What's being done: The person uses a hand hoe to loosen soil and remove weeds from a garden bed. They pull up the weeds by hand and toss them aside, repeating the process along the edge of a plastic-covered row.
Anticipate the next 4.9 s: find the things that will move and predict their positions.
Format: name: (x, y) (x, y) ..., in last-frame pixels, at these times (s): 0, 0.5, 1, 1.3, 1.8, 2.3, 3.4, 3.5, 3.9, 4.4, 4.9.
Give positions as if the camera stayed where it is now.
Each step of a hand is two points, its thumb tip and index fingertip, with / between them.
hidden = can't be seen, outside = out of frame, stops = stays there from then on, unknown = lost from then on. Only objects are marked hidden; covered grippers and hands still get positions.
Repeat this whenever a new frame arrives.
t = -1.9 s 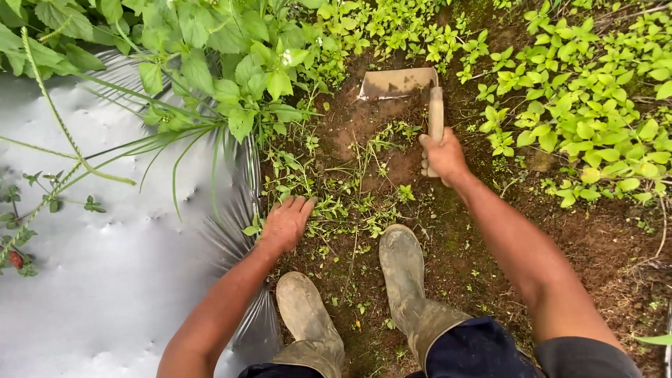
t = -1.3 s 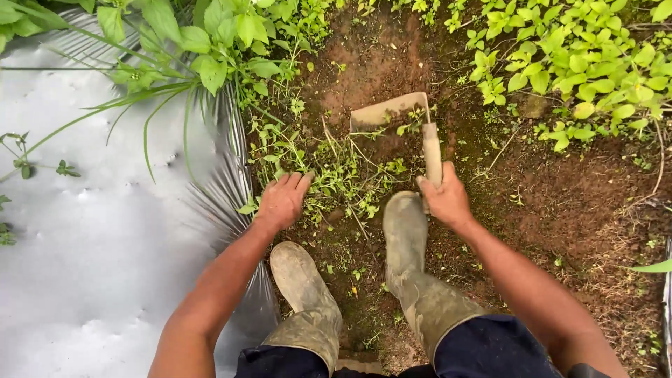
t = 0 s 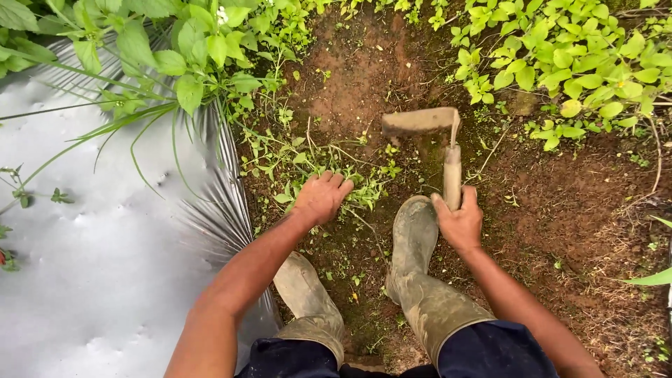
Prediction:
hand hoe with wooden handle: (450, 148) (466, 116) (480, 118) (483, 122) (484, 115) (474, 117) (442, 136) stops
bunch of small leafy weeds: (328, 178) (349, 155) (370, 127) (368, 133) (356, 169) (276, 163) (304, 167) (322, 185) (338, 170) (328, 209) (279, 201)
left hand: (332, 195)/(345, 191) (361, 153)/(367, 142) (378, 144)/(400, 103) (374, 138)/(393, 129) (358, 191)/(387, 182) (292, 184)/(286, 151) (311, 194)/(306, 168) (319, 208)/(337, 188) (328, 179)/(364, 153) (334, 230)/(358, 222) (295, 226)/(280, 200)
right hand: (436, 196)/(450, 192) (448, 170)/(466, 165) (455, 172)/(472, 166) (458, 171)/(473, 168) (459, 168)/(475, 163) (450, 170)/(468, 165) (427, 184)/(440, 181) (426, 182)/(440, 180) (423, 184)/(435, 181) stops

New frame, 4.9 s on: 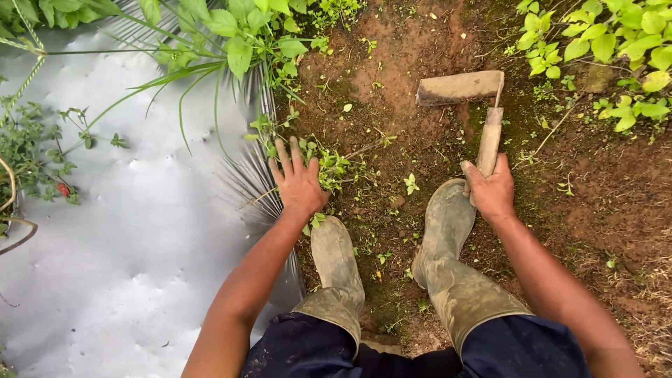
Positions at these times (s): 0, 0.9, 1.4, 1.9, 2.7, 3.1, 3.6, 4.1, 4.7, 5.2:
bunch of small leafy weeds: (313, 168) (386, 171) (404, 163) (371, 179) (391, 189) (339, 169) (331, 176) (344, 164) (316, 191) (325, 200)
left hand: (326, 195)/(314, 167) (389, 184)/(407, 185) (404, 173)/(425, 175) (371, 190)/(385, 194) (394, 206)/(410, 220) (346, 183)/(361, 171) (338, 190)/(368, 175) (343, 183)/(385, 159) (320, 214)/(322, 166) (332, 217)/(338, 174)

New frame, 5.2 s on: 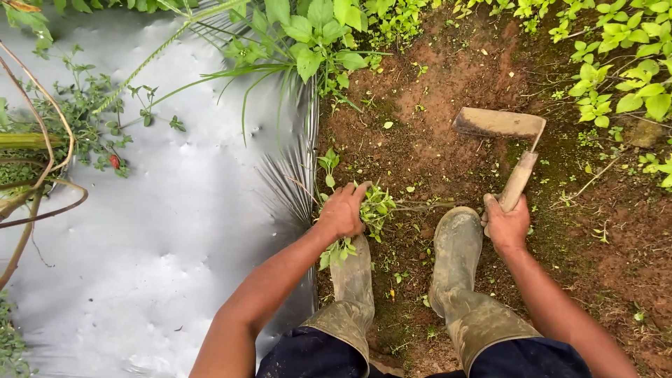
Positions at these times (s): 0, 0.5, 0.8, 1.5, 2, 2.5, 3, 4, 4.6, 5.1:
hand hoe with wooden handle: (527, 155) (528, 156) (526, 157) (525, 158) (524, 159) (525, 159) (522, 158) outside stops
bunch of small leafy weeds: (355, 210) (352, 205) (350, 177) (370, 177) (361, 185) (384, 199) (354, 180) (170, 375) outside outside
left hand: (359, 228)/(370, 186) (364, 230)/(367, 180) (356, 191)/(351, 154) (374, 203)/(389, 169) (363, 204)/(379, 176) (397, 206)/(432, 211) (377, 193)/(354, 164) outside/(167, 333) outside outside
right hand: (489, 197)/(499, 199) (492, 197)/(502, 198) (488, 197)/(499, 198) (488, 199)/(498, 198) (486, 200)/(497, 201) (486, 200)/(497, 201) (484, 199)/(495, 199) (247, 336)/(240, 289) outside unknown

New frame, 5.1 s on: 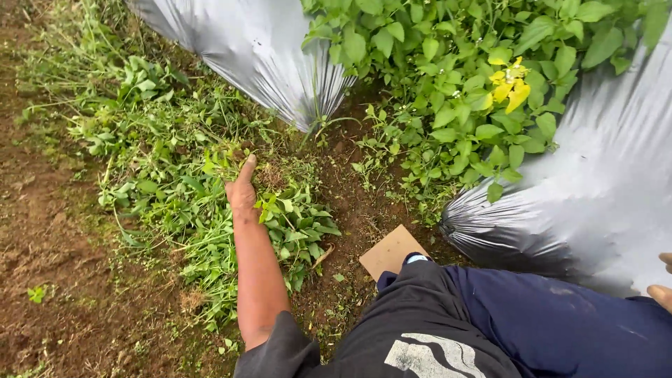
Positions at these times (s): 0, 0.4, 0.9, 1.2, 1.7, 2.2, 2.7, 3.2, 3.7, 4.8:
bunch of small leafy weeds: (239, 170) (194, 229) hidden hidden hidden hidden hidden hidden hidden hidden
left hand: (254, 157)/(234, 183) (231, 224)/(229, 242) (567, 269)/(583, 264) outside outside outside outside outside outside outside

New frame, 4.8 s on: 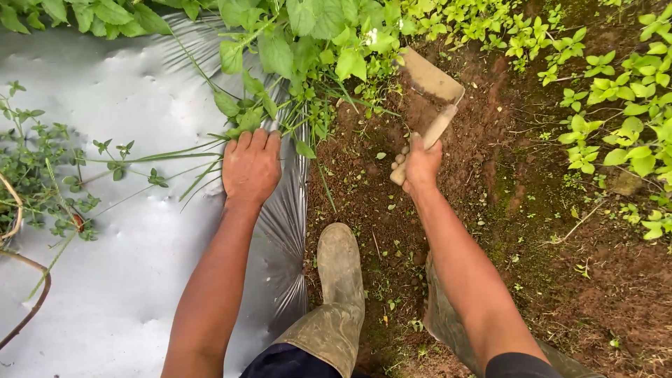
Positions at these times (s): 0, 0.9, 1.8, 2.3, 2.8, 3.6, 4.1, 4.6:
hand hoe with wooden handle: (448, 110) (426, 111) (391, 134) (384, 126) (364, 140) (367, 116) (375, 148) (466, 184)
clump of long-bladed grass: (223, 147) (215, 152) (210, 151) (206, 150) (208, 148) (226, 143) (260, 138) (285, 146)
left hand: (275, 144)/(273, 138) (277, 142)/(276, 139) (277, 143)/(275, 141) (275, 142)/(275, 145) (278, 147)/(272, 143) (275, 148)/(271, 145) (274, 163)/(269, 162) (309, 197)/(332, 147)
right hand: (415, 131)/(417, 133) (398, 134)/(401, 135) (378, 163)/(381, 163) (363, 155)/(366, 152) (350, 170)/(355, 167) (342, 151)/(345, 148) (348, 184)/(353, 182) (427, 199)/(434, 203)

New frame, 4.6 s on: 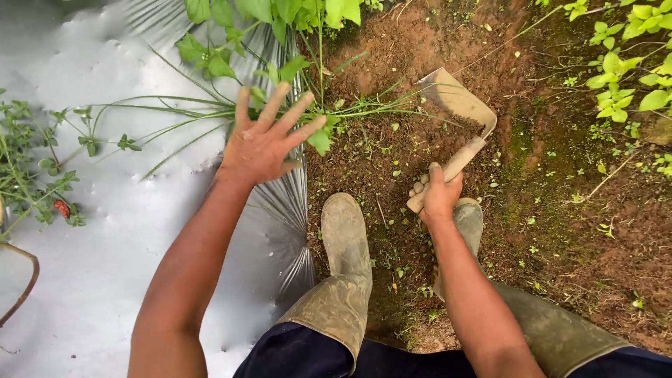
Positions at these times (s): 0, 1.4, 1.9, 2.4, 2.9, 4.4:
hand hoe with wooden handle: (476, 143) (475, 133) (412, 50) (430, 26) (383, 15) outside
clump of long-bladed grass: (268, 111) (247, 106) (234, 108) (229, 109) (224, 107) (220, 110)
tall broad-leaved weed with white flowers: (289, 11) (289, 11) (289, 11) outside outside (247, 16)
left hand: (303, 167)/(323, 109) (305, 96)/(303, 98) (302, 94)/(295, 102) (300, 98)/(299, 97) (303, 97)/(299, 99) (299, 100)/(293, 102)
right hand: (433, 163)/(441, 166) (432, 146)/(436, 145) (386, 92)/(391, 91) (387, 63)/(393, 65) (354, 68)/(362, 63) (381, 43)/(386, 38)

